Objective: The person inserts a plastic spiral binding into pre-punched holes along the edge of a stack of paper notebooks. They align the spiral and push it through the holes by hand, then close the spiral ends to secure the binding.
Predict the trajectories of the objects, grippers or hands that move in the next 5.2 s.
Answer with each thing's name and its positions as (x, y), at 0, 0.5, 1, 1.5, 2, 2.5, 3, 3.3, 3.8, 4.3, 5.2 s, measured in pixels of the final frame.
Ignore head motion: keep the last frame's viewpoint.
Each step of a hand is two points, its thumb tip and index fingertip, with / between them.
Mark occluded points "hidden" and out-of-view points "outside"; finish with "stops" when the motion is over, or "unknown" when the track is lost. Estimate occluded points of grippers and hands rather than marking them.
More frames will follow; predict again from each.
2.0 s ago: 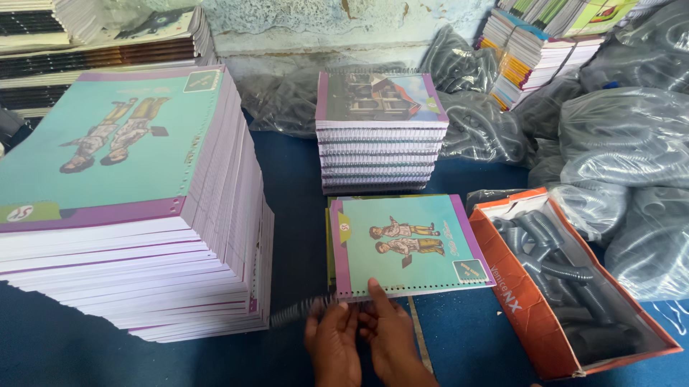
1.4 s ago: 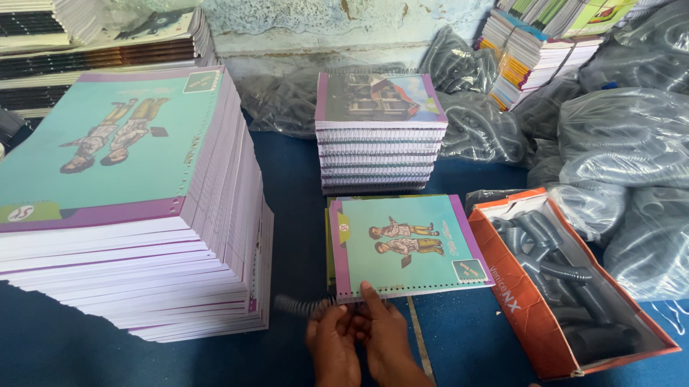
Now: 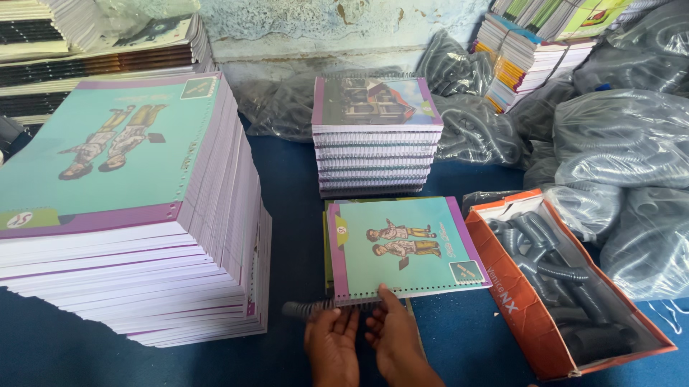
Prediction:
left hand: (334, 309)/(327, 304) (321, 295)/(337, 299) (334, 294)/(328, 302) (336, 298)/(328, 301) (340, 303)/(333, 301) (335, 295)/(332, 304) (336, 304)/(331, 308) (326, 295)/(339, 303) (331, 310)/(326, 304) (332, 294)/(336, 303) (334, 306)/(323, 300)
right hand: (384, 286)/(379, 298) (371, 298)/(372, 291) (368, 297)/(370, 289) (372, 291)/(368, 296) (367, 290)/(367, 305) (391, 294)/(387, 299) (389, 282)/(384, 299) (376, 300)/(376, 293) (389, 290)/(379, 292) (371, 301)/(376, 286) (367, 289)/(370, 301)

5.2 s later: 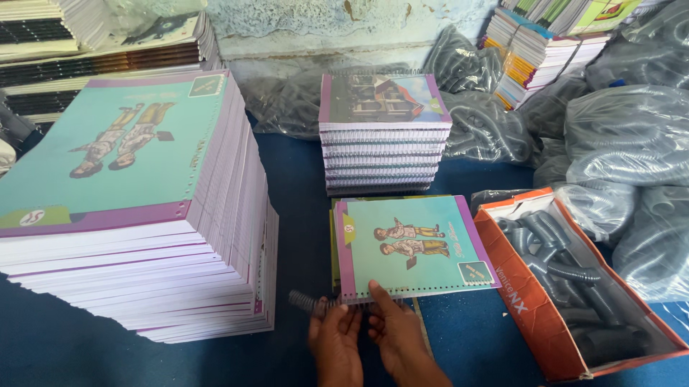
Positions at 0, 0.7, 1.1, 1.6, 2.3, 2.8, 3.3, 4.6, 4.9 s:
left hand: (340, 304)/(330, 298) (347, 296)/(339, 299) (331, 297)/(331, 294) (335, 292)/(335, 300) (341, 296)/(339, 298) (334, 296)/(334, 294) (319, 290)/(335, 292) (334, 300)/(336, 298) (336, 290)/(340, 292)
right hand: (374, 287)/(376, 300) (403, 294)/(397, 295) (399, 296)/(394, 302) (401, 282)/(389, 296) (387, 282)/(377, 301) (377, 288)/(382, 292) (376, 297)/(377, 293) (404, 282)/(393, 302) (404, 282)/(394, 293)

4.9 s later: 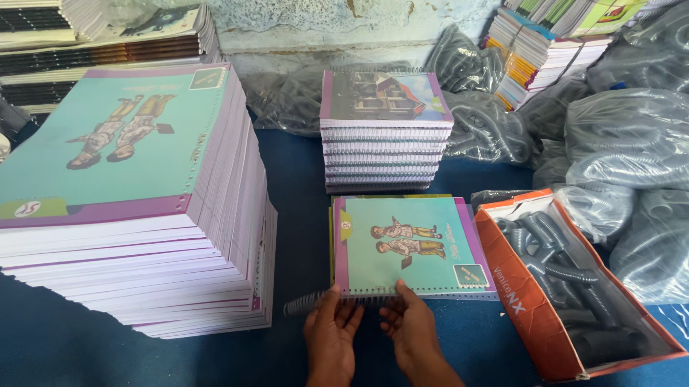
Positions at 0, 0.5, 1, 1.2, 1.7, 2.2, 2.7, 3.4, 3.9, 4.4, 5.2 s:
right hand: (401, 280)/(391, 291) (395, 288)/(385, 282) (392, 284)/(387, 288) (379, 298)/(383, 287) (385, 292)/(383, 285) (392, 285)/(388, 287) (405, 291)/(401, 293) (385, 298)/(391, 283) (394, 285)/(383, 286) (386, 278)/(385, 286) (409, 293)/(405, 293)

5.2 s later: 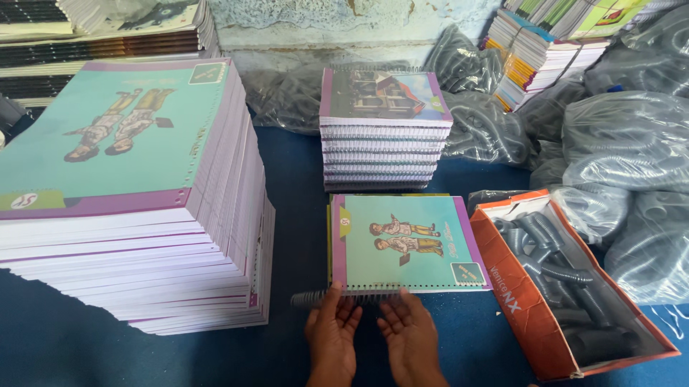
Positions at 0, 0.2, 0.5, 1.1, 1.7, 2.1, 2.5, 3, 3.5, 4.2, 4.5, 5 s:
right hand: (406, 292)/(402, 292) (410, 296)/(406, 294) (408, 286)/(401, 290) (409, 271)/(399, 294) (401, 286)/(392, 292) (394, 291)/(387, 280) (393, 278)/(385, 293) (393, 287)/(385, 291) (421, 300)/(413, 296) (420, 281)/(403, 297) (419, 277)/(403, 297) (398, 296)/(397, 285)

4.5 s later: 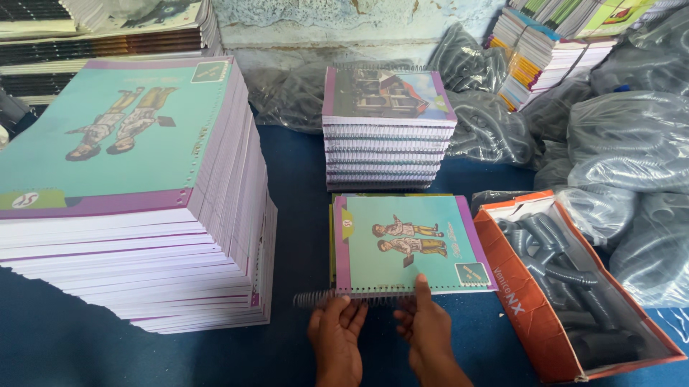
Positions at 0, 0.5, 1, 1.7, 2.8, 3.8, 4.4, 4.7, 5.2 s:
left hand: (343, 297)/(339, 295) (338, 281)/(348, 300) (349, 288)/(355, 295) (340, 283)/(350, 294) (344, 288)/(347, 287) (349, 291)/(348, 293) (348, 292)/(345, 291) (335, 285)/(350, 301) (352, 291)/(352, 296)
right hand: (422, 277)/(405, 297) (401, 296)/(399, 286) (400, 290)/(393, 281) (406, 294)/(403, 286) (427, 277)/(410, 297) (407, 290)/(397, 284) (409, 287)/(397, 287) (405, 285)/(400, 297) (432, 297)/(423, 294)

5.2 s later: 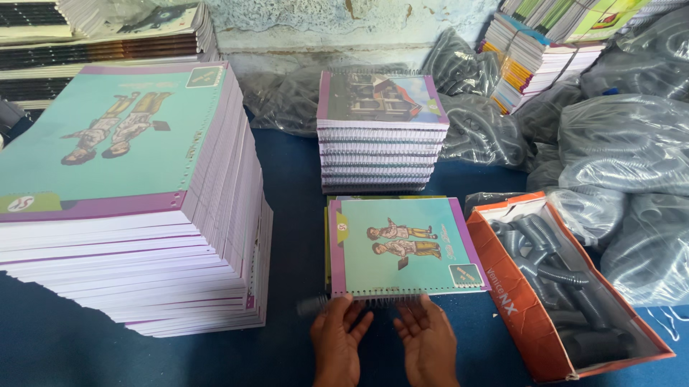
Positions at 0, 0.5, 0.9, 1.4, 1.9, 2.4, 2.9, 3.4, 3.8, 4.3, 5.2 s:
left hand: (348, 293)/(347, 298) (338, 294)/(335, 291) (330, 285)/(342, 292) (366, 292)/(362, 297) (338, 288)/(347, 295) (339, 293)/(339, 297) (348, 293)/(348, 294) (353, 294)/(355, 291) (334, 290)/(351, 297) (339, 285)/(357, 300) (345, 290)/(349, 293)
right hand: (427, 298)/(419, 296) (425, 273)/(413, 292) (397, 300)/(395, 290) (407, 285)/(398, 283) (428, 290)/(411, 290) (414, 286)/(396, 287) (398, 284)/(390, 292) (397, 282)/(391, 296) (397, 284)/(394, 294) (431, 295)/(425, 295) (431, 281)/(421, 294)

